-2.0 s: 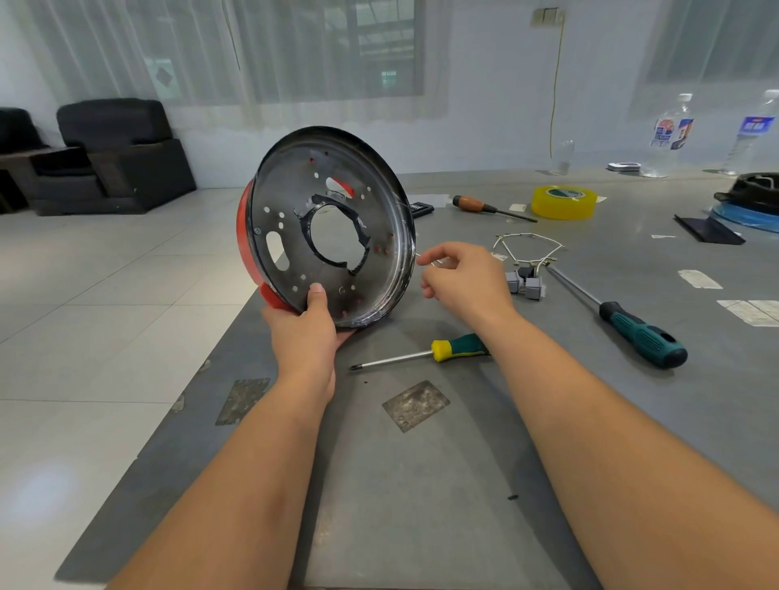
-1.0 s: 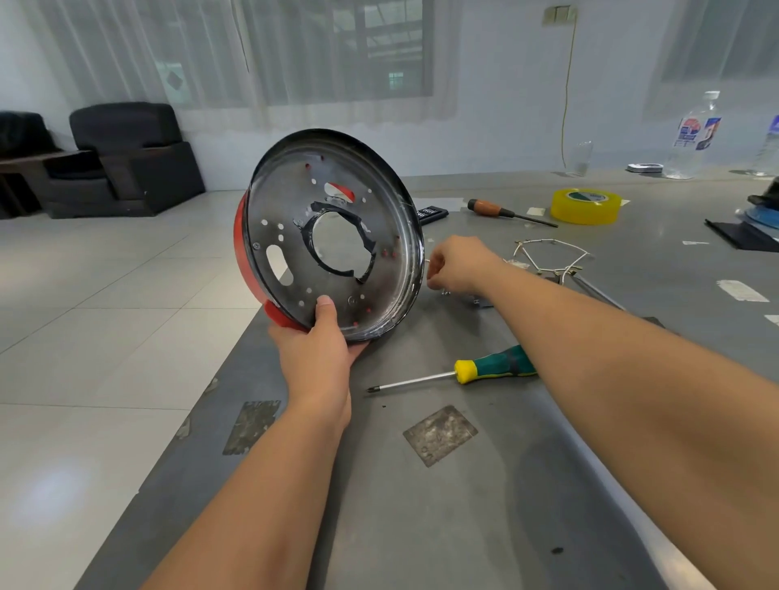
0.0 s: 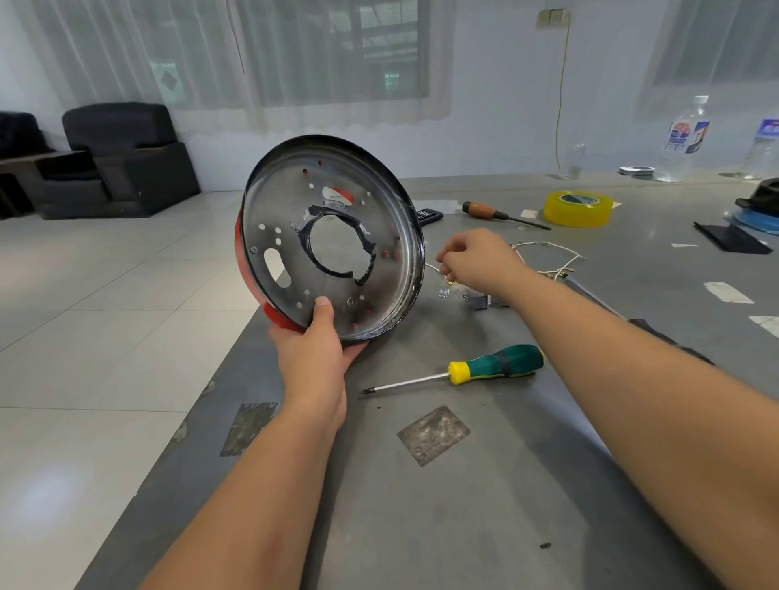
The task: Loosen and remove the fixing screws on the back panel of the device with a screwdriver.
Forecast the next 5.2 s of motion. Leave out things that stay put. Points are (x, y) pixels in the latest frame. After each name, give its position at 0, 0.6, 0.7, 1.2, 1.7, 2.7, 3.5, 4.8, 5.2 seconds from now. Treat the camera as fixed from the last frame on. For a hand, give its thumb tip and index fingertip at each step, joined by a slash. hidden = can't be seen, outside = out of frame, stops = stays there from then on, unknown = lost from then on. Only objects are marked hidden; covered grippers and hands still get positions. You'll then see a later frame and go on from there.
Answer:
round black-rimmed metal plate: (333, 240) (350, 234) (361, 229) (383, 249) (351, 240) stops
red plastic ring housing: (241, 253) (295, 319) hidden hidden hidden (301, 319) (240, 228) (266, 224) (259, 217)
green and yellow screwdriver: (458, 372) (458, 372) (458, 372) (458, 372) (458, 372) (458, 372) (460, 343) (440, 340) (438, 339)
left hand: (323, 299)/(300, 291) (326, 275)/(340, 284) (325, 269)/(347, 282) (312, 279)/(329, 289) (307, 294)/(315, 301) (319, 297)/(310, 297) (313, 294)/(301, 303) (323, 292)/(298, 301) (319, 292)/(291, 304)
right hand: (453, 259)/(440, 266) (411, 286)/(410, 274) (425, 280)/(426, 267) (460, 247)/(462, 244) (411, 290)/(416, 267) (466, 273)/(479, 280) (466, 352)/(456, 333) (454, 348)/(465, 337) (465, 340)/(444, 299)

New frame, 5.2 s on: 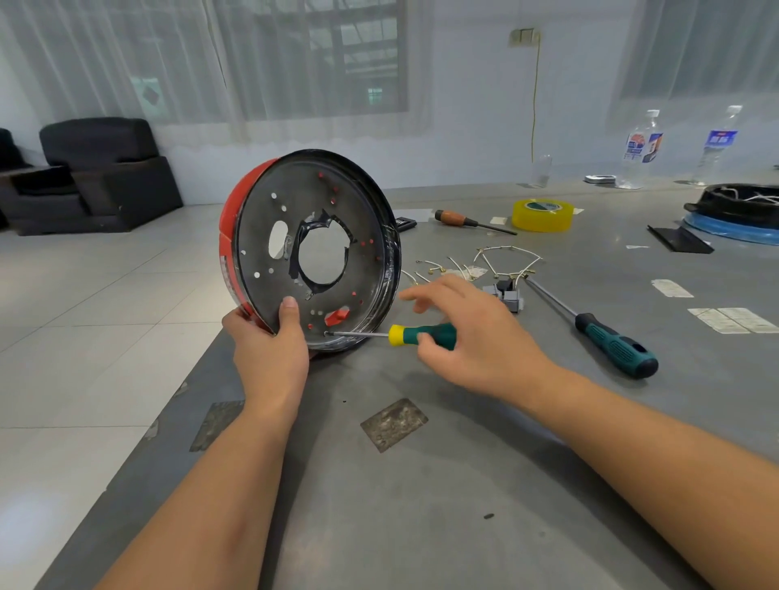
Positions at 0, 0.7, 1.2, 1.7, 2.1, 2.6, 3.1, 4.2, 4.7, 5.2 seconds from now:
round black-rimmed metal plate: (318, 251) (311, 249) (311, 245) (304, 247) (301, 248) (310, 249) (303, 249) stops
red plastic ring housing: (229, 226) (221, 226) (221, 227) (214, 225) (212, 225) (222, 228) (211, 223) (218, 228) (213, 224) (209, 223)
green and yellow screwdriver: (397, 335) (394, 330) (390, 323) (385, 319) (390, 320) (388, 318) (387, 316) (384, 318) (390, 315) (393, 316)
left hand: (288, 296)/(262, 308) (282, 295)/(258, 307) (278, 296)/(258, 307) stops
right hand: (422, 335)/(402, 298) (422, 314)/(434, 325) (417, 329)/(424, 316) (419, 293)/(422, 277) (421, 322)/(424, 307) (426, 287)/(436, 300) (422, 293)/(422, 276) (432, 313)/(424, 263) (432, 291)/(426, 245) (435, 293)/(427, 265)

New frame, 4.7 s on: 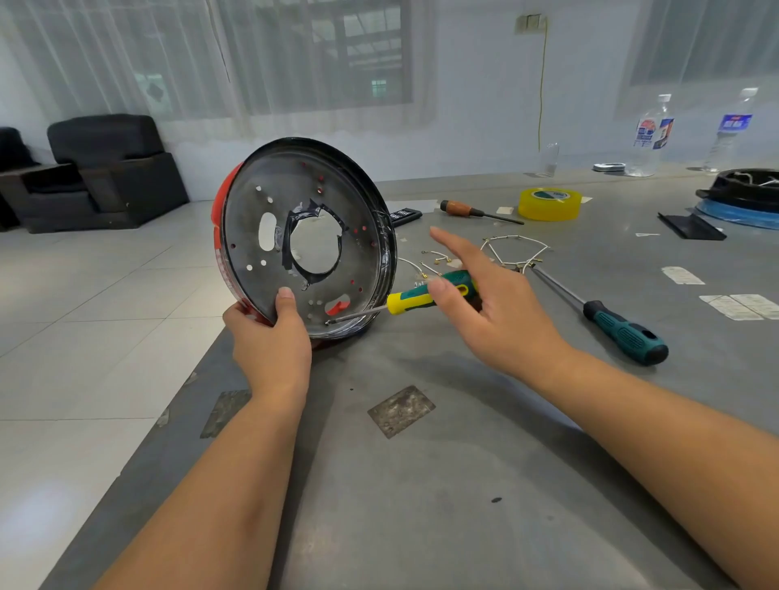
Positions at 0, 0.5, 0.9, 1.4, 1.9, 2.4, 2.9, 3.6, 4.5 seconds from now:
round black-rimmed metal plate: (309, 240) (308, 239) (309, 239) (311, 240) (308, 238) (297, 238) (292, 236) (314, 235) (318, 237)
red plastic ring housing: (219, 214) (215, 213) (217, 212) (219, 212) (211, 211) (199, 218) (192, 217) (220, 210) (224, 215)
green and yellow screwdriver: (397, 303) (400, 304) (399, 302) (400, 302) (410, 297) (445, 274) (434, 344) (443, 344) (443, 344)
right hand: (439, 278)/(432, 232) (441, 280)/(434, 253) (444, 276)/(440, 251) (440, 289)/(439, 262) (452, 297)/(444, 273) (487, 272)/(482, 251) (477, 345)/(468, 329) (358, 315)/(362, 311) (336, 312)/(347, 317)

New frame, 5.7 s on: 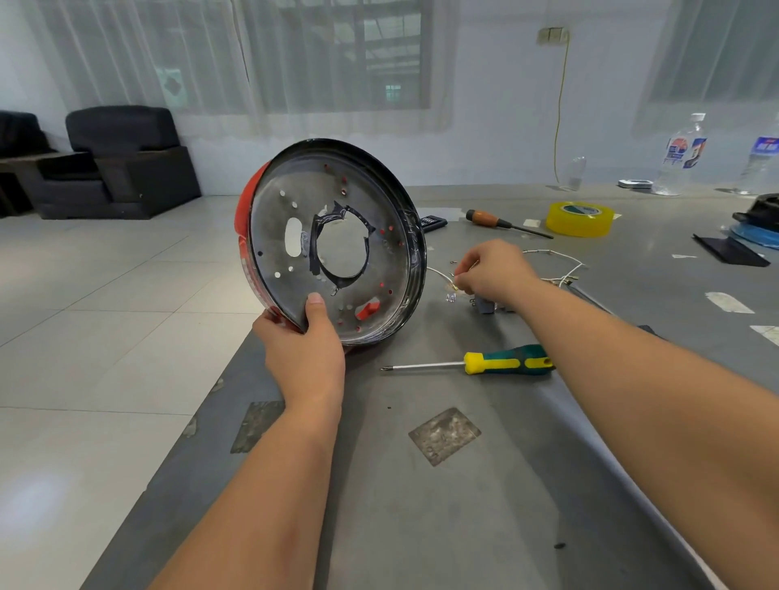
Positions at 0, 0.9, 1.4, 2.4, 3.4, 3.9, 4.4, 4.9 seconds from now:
round black-rimmed metal plate: (337, 243) (343, 245) (343, 246) (372, 252) (445, 274) (483, 282) (530, 266) (505, 293)
red plastic ring housing: (243, 217) (250, 219) (247, 217) (276, 214) (365, 196) (384, 284) (362, 269) (347, 366)
green and yellow screwdriver: (472, 362) (472, 362) (468, 361) (626, 309) (642, 315) stops
left hand: (310, 295)/(291, 308) (314, 293)/(293, 305) (315, 294)/(297, 304) (335, 296)/(320, 294) (380, 286)/(380, 286) (348, 281)/(352, 300) (361, 270)/(325, 230) (356, 435)/(351, 385)
right hand: (459, 279)/(457, 281) (451, 277)/(450, 281) (470, 368)/(464, 350) (652, 318)/(649, 314) (512, 297)/(512, 297) (557, 310)/(544, 296) (596, 310)/(577, 300) (582, 323)/(573, 304)

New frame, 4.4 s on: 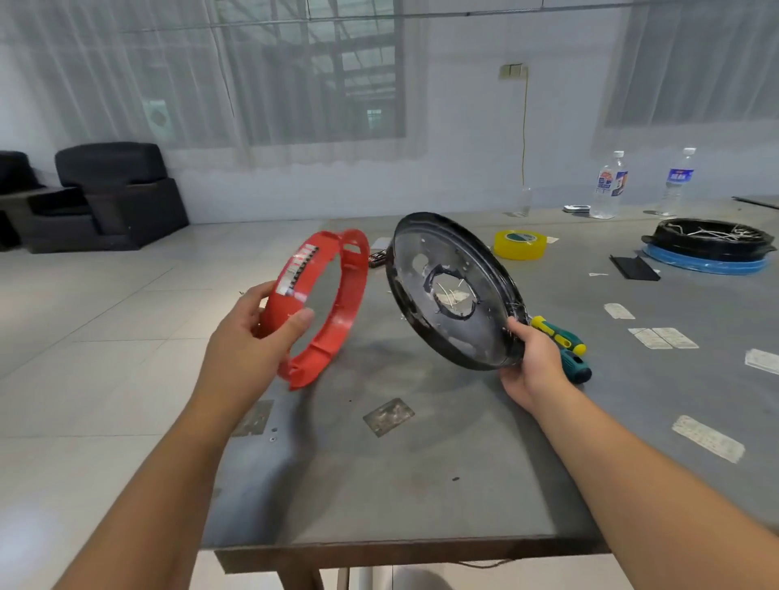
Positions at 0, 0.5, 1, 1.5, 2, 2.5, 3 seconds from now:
round black-rimmed metal plate: (455, 292) (436, 313) (463, 286) (463, 362) (473, 381) (472, 381) (474, 370)
red plastic ring housing: (315, 307) (315, 371) stops
left hand: (316, 306)/(293, 281) (323, 421)/(320, 386) (397, 327)/(406, 314) (417, 341)/(402, 332) (438, 399)/(414, 371) (362, 390)/(355, 369) (344, 404)/(354, 378)
right hand: (501, 323)/(491, 315) (490, 333)/(486, 319) (527, 294)/(528, 268) (515, 377)/(498, 348) (510, 455)/(489, 375) (499, 438)/(483, 371) (480, 419)/(472, 374)

